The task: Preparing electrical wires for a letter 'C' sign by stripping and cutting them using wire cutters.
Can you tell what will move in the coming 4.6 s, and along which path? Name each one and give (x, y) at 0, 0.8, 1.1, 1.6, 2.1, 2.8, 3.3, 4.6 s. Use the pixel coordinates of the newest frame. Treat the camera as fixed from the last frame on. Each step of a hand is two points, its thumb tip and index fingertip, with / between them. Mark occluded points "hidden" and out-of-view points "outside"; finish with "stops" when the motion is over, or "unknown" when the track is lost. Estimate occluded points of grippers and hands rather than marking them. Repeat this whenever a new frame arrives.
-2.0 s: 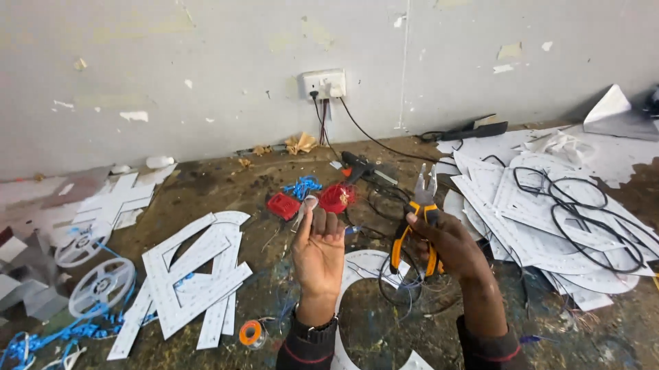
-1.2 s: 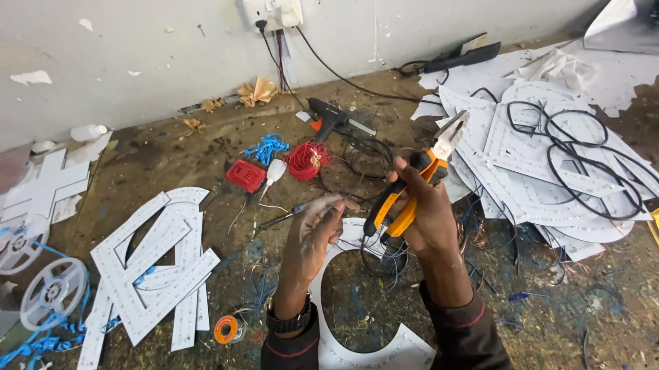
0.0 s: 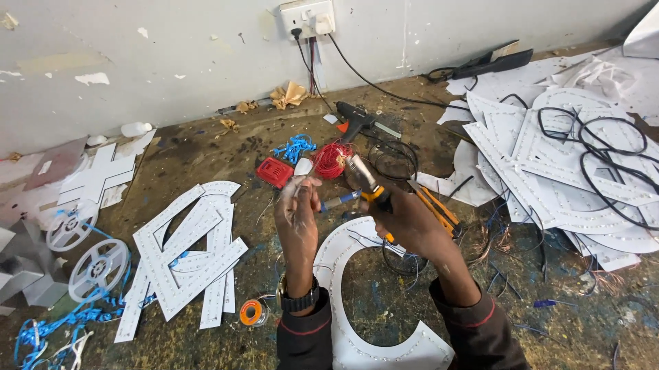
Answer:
orange and black pliers: (377, 195) (364, 193) (371, 193) (386, 203) (497, 143) (495, 183) (488, 184) (394, 186)
short thin pale wire: (301, 185) (332, 192) (324, 189) (330, 202) (398, 290) hidden hidden hidden
short thin grey wire: hidden hidden hidden hidden hidden (371, 239) (317, 200) (321, 168)
left hand: (306, 184)/(320, 186) (341, 193)/(349, 183) (328, 196)/(336, 182) (341, 221)/(352, 231) (406, 296)/(427, 282) (373, 242)/(370, 240) (331, 213)/(335, 206) (337, 173)/(341, 165)
right hand: (364, 207)/(370, 215) (359, 203)/(374, 202) (356, 200)/(380, 210) (360, 195)/(370, 197) (466, 132)/(481, 143) (491, 170)/(478, 180) (481, 174)/(470, 180) (380, 185)/(381, 179)

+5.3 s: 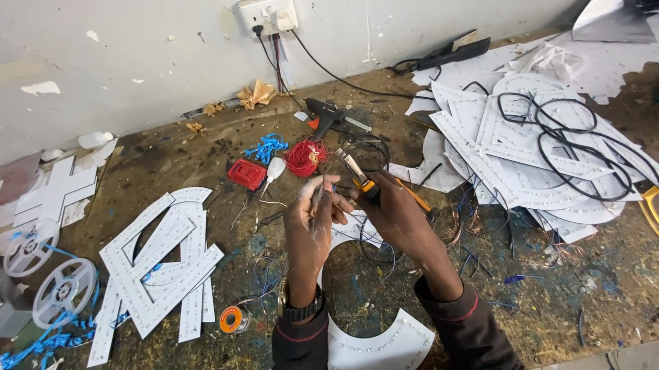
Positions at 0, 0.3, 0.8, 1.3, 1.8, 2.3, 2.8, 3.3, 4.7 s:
orange and black pliers: (368, 188) (372, 177) (372, 177) (368, 175) (365, 196) (385, 197) (459, 156) (454, 141) (345, 182)
short thin grey wire: (329, 186) (337, 186) (332, 187) (334, 188) (336, 205) (338, 193) (247, 234) hidden hidden
short brown wire: hidden hidden hidden hidden hidden hidden hidden (339, 237) (308, 166)
left hand: (324, 186)/(338, 176) (337, 193)/(345, 180) (334, 194)/(341, 179) (331, 191)/(340, 178) (343, 205)/(360, 190) (327, 191)/(341, 171) (254, 259)/(248, 243) (335, 245)/(329, 238) (314, 172)/(320, 163)
right hand: (356, 196)/(359, 178) (359, 185)/(366, 169) (359, 187)/(368, 174) (355, 186)/(366, 184) (342, 205)/(356, 205) (376, 202)/(383, 198) (441, 153)/(447, 168) (435, 140)/(430, 149) (325, 184)/(323, 170)

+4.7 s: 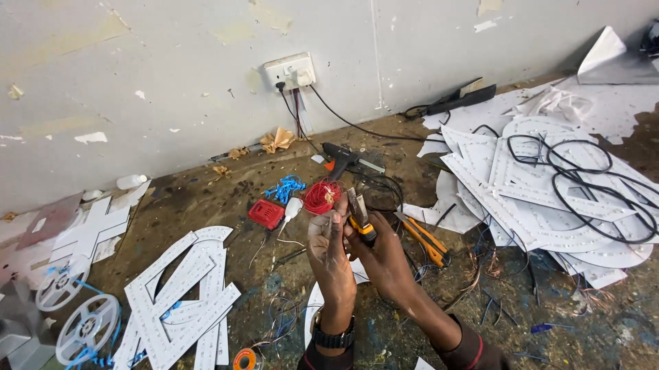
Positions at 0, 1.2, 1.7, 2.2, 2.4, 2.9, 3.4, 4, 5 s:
orange and black pliers: (364, 228) (360, 230) (387, 238) (431, 197) (395, 223) (390, 224) (389, 220) (385, 219) (372, 226)
short brown wire: (329, 214) (314, 214) (325, 242) (305, 212) (328, 205) (360, 221) (359, 221) (343, 219) (342, 226)
left hand: (335, 220)/(340, 210) (332, 221)/(331, 213) (336, 248)/(344, 242) (309, 222)/(324, 220) (314, 223)/(323, 239) (355, 230)/(363, 247) (352, 224)/(367, 236) (342, 222)/(348, 206) (345, 227)/(355, 219)
right hand: (345, 231)/(342, 216) (344, 236)/(350, 228) (364, 234)/(367, 222) (418, 201)/(425, 212) (386, 241)/(391, 239) (382, 236)/(380, 230) (380, 230)/(384, 229) (374, 231)/(381, 230) (355, 235)/(359, 229)

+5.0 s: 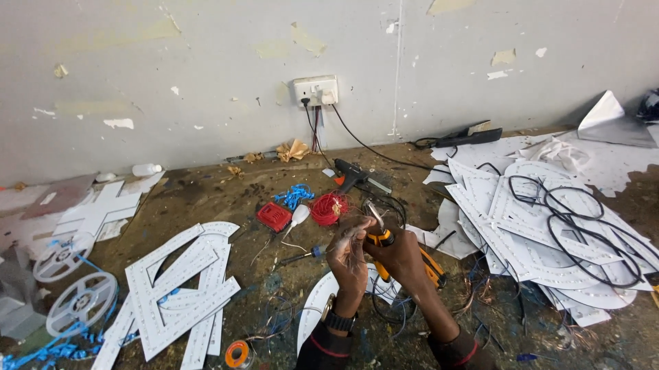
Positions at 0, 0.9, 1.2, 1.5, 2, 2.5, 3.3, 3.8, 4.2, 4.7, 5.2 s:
orange and black pliers: (382, 236) (392, 259) (372, 252) (435, 228) (381, 292) (397, 288) (485, 250) (486, 256) (460, 253) (386, 242) (382, 245)
short brown wire: (358, 228) (353, 250) (335, 248) (316, 284) (328, 276) (354, 270) (279, 303) hidden hidden hidden hidden
short blue wire: hidden hidden hidden hidden hidden hidden hidden (361, 290) (354, 304) (344, 229) (318, 237)
left hand: (362, 230)/(371, 223) (351, 255)/(358, 237) (332, 265)/(342, 247) (314, 294)/(322, 283) (318, 278)/(331, 271) (348, 276)/(363, 259) (283, 325)/(281, 309) (353, 303)/(353, 299) (361, 304)/(360, 302) (338, 233)/(338, 230) (340, 234)/(337, 230)
right hand: (365, 243)/(369, 238) (387, 262)/(396, 262) (366, 256)/(374, 253) (421, 239)/(429, 249) (372, 301)/(372, 306) (383, 287)/(390, 289) (468, 245)/(469, 254) (474, 245)/(472, 255) (451, 245)/(440, 253) (369, 245)/(369, 258) (368, 242)/(370, 234)

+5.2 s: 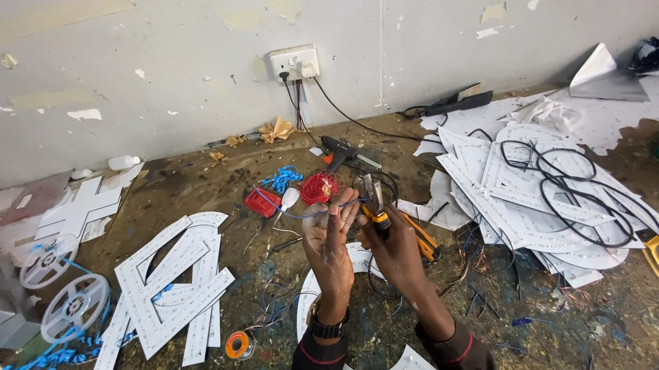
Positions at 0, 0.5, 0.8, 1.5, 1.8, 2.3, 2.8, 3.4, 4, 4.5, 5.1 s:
orange and black pliers: (377, 217) (378, 214) (376, 213) (381, 197) (440, 191) (371, 209) (372, 206) (366, 211) (368, 205) (368, 216) (412, 193)
short blue wire: (309, 215) (316, 217) (326, 210) (321, 209) (253, 211) (334, 189) (346, 185) (336, 199) (339, 209) (346, 205) (369, 235)
left hand: (333, 209)/(329, 206) (340, 215)/(333, 209) (333, 212)/(339, 203) (331, 225)/(346, 207) (262, 216)/(270, 206) (327, 198)/(343, 219) (337, 198)/(353, 210) (338, 201)/(352, 215) (344, 205)/(354, 224) (353, 214)/(363, 202) (360, 229)/(366, 233)
right hand: (363, 215)/(364, 206) (362, 217)/(363, 212) (359, 220)/(367, 217) (383, 210)/(390, 209) (422, 187)/(429, 202) (363, 218)/(368, 212) (364, 214)/(371, 211) (364, 222)/(369, 216) (360, 210)/(369, 215) (358, 229)/(374, 230) (395, 194)/(409, 199)

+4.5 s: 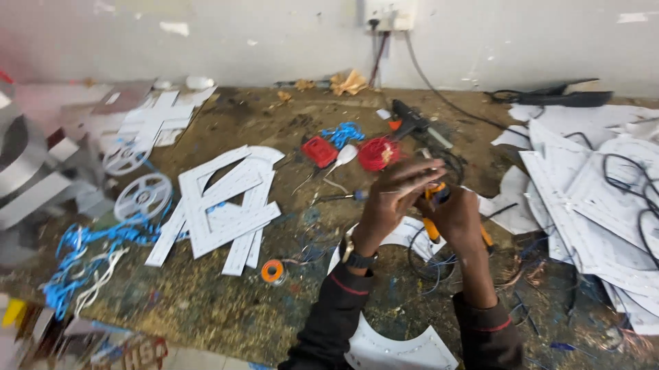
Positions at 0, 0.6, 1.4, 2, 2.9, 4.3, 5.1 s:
orange and black pliers: (433, 191) (484, 182) (413, 256) (542, 207) (557, 229) (433, 194) (435, 190)
short blue wire: (424, 172) (434, 210) (361, 226) (336, 258) hidden hidden hidden
short blue wire: hidden hidden hidden hidden (434, 257) (363, 174) (375, 150)
left hand: (429, 183)/(445, 173) (425, 201)/(431, 207) (365, 231)/(374, 228) (384, 239)/(396, 235) (431, 233)/(432, 236) (408, 171)/(405, 170) (410, 175)/(403, 172)
right hand: (418, 202)/(434, 208) (465, 178)/(478, 188) (402, 260)/(409, 254) (510, 160)/(518, 168) (559, 223)/(536, 214) (422, 193)/(431, 175) (426, 188)/(433, 181)

